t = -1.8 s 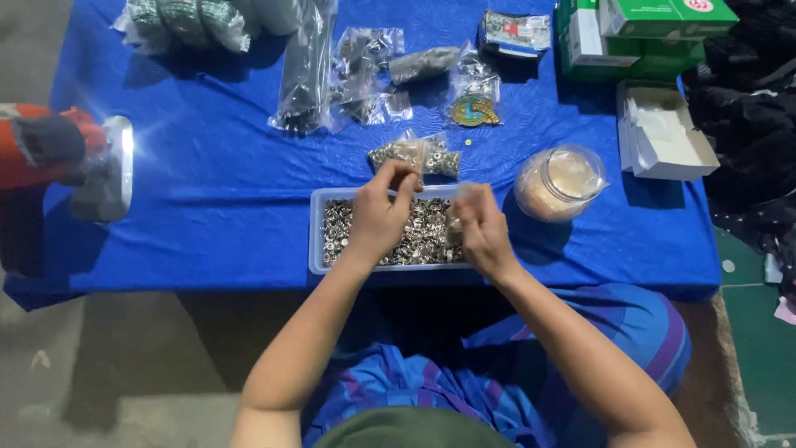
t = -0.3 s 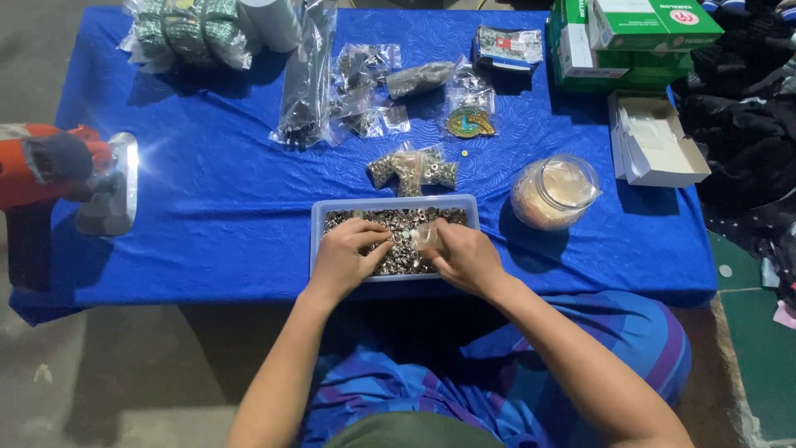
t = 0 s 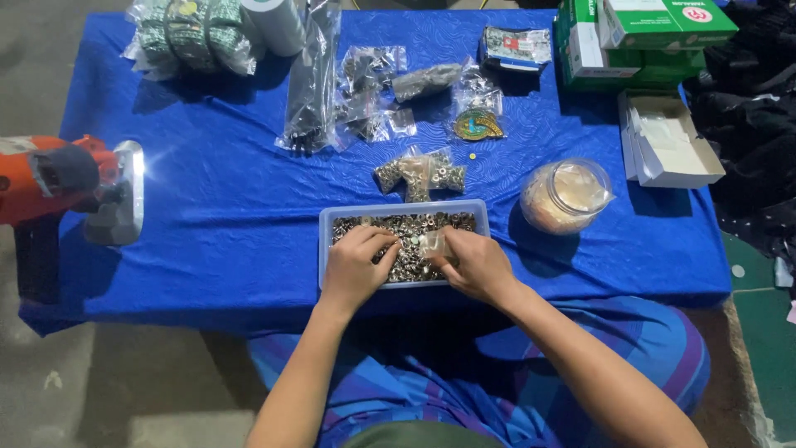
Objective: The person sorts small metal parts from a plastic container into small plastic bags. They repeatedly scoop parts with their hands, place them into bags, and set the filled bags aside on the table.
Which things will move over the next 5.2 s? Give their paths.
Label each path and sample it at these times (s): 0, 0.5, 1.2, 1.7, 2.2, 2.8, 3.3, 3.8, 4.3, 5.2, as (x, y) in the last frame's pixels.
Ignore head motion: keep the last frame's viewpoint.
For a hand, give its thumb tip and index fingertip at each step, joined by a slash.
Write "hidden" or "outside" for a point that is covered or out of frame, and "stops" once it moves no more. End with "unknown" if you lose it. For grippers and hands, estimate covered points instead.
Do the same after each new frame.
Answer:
small clear plastic bag: (433, 245) (435, 244) (436, 251) (436, 239) (437, 240) (437, 238) (437, 238) (443, 234) (460, 237) (448, 257)
left hand: (398, 243)/(397, 242) (399, 238)/(395, 236) (396, 232)/(390, 231) (397, 233)/(388, 230) (395, 232)/(389, 230) (402, 245)/(397, 243) (402, 252)/(400, 250) (402, 253)/(399, 250) (409, 334)/(407, 328) (405, 335)/(411, 323)
right hand: (430, 256)/(443, 242) (429, 255)/(443, 243) (435, 258)/(448, 247) (436, 254)/(449, 241) (434, 252)/(450, 243) (431, 250)/(448, 239) (433, 249)/(451, 242) (431, 242)/(453, 244) (448, 234)/(457, 239) (431, 258)/(440, 256)

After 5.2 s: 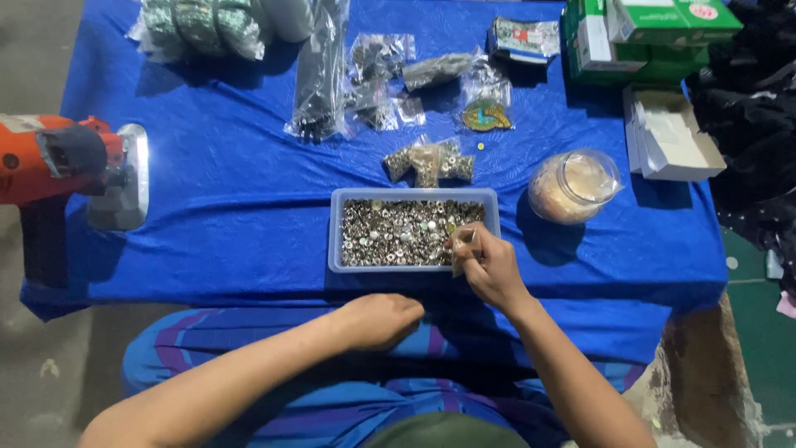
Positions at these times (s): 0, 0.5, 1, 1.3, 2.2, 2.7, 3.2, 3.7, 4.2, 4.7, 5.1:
small clear plastic bag: (464, 245) (458, 242) (456, 251) (444, 250) (445, 257) (457, 249) (433, 240) (431, 238) (426, 243) (442, 238) (452, 244)
left hand: (416, 323)/(422, 311) (413, 317)/(415, 311) (408, 275)/(407, 270) (401, 264)/(400, 258) (396, 257)/(395, 251) (402, 249)/(397, 247) (406, 234)/(409, 231) (414, 253)/(416, 249) (411, 246)/(410, 244) (402, 250)/(399, 245) (404, 256)/(406, 252)
right hand: (448, 245)/(455, 245) (439, 251)/(450, 246) (445, 255)/(459, 258) (431, 256)/(448, 254) (438, 259)/(437, 247) (449, 251)/(453, 245) (428, 242)/(436, 246) (421, 246)/(431, 242) (425, 250)/(434, 246) (433, 251)/(447, 254) (438, 248)/(456, 251)

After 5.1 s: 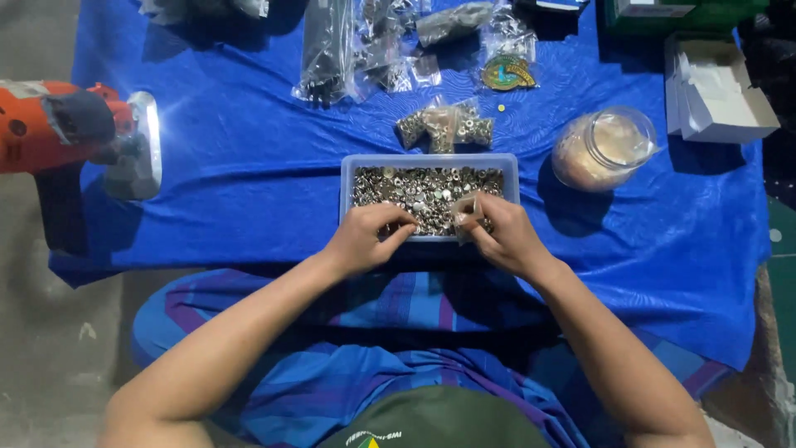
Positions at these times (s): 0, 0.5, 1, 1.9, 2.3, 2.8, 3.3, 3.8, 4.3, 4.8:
small clear plastic bag: (465, 213) (482, 206) (450, 193) (449, 198) (442, 207) (503, 224) (636, 254) hidden hidden hidden
blue tablecloth: (412, 109) (412, 109) (412, 109) (412, 109) (412, 109) (412, 109) (412, 110) (429, 108) (414, 109) (414, 109)
left hand: (415, 226)/(417, 223) (421, 218)/(423, 215) (439, 185)/(444, 179) (452, 217)/(455, 209) (432, 212)/(431, 211) (500, 236)/(486, 232) (631, 273)/(624, 255) (645, 279)/(640, 274) (600, 292)/(594, 289) (534, 270)/(537, 265)
right hand: (451, 218)/(469, 221) (467, 212)/(478, 215) (446, 208)/(458, 202) (448, 219)/(453, 204) (510, 236)/(518, 198) (697, 247)/(714, 251) (725, 268)/(707, 293) (772, 280)/(769, 279) (693, 284)/(706, 279) (635, 309)/(642, 286)

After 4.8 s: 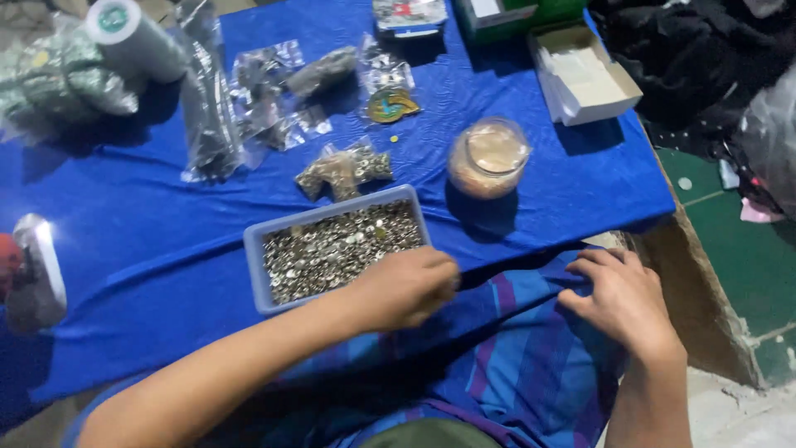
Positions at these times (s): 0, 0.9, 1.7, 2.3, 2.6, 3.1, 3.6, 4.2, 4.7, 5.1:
small clear plastic bag: hidden (345, 277) (351, 290) (354, 292) (353, 295) (348, 296) (346, 297) (348, 296) (346, 299) (340, 260)
left hand: (443, 295)/(444, 290) (347, 293)/(328, 296) (357, 285)/(357, 280) (350, 277)/(351, 270) (348, 276)/(348, 270) (346, 277)/(345, 272) (343, 275)/(342, 271) (342, 271)/(343, 269) (341, 274)/(340, 266) (333, 258)/(326, 239)
right hand: (564, 297)/(567, 271) (571, 264)/(581, 240) (363, 295)/(340, 242) (363, 288)/(353, 267) (361, 286)/(353, 270) (357, 288)/(349, 274) (344, 273)/(337, 265) (338, 272)/(336, 264) (339, 274)/(332, 259) (349, 265)/(351, 264)

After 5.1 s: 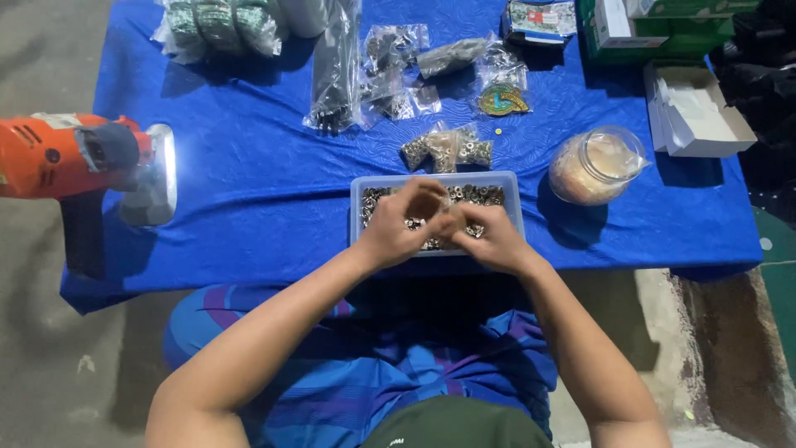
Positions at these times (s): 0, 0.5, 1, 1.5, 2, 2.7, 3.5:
small clear plastic bag: (448, 221) (476, 197) (472, 198) (479, 193) (480, 193) (466, 201) (433, 194)
left hand: (453, 214)/(447, 197) (437, 227)/(442, 210) (434, 224)/(434, 215) (430, 212)/(433, 205) (439, 226)/(457, 220) (427, 214)/(425, 210) (410, 218)/(419, 204)
right hand: (446, 231)/(450, 231) (457, 210)/(463, 194) (453, 210)/(464, 187) (469, 203)/(472, 186) (468, 199)/(482, 173) (455, 211)/(464, 192) (438, 211)/(436, 200)

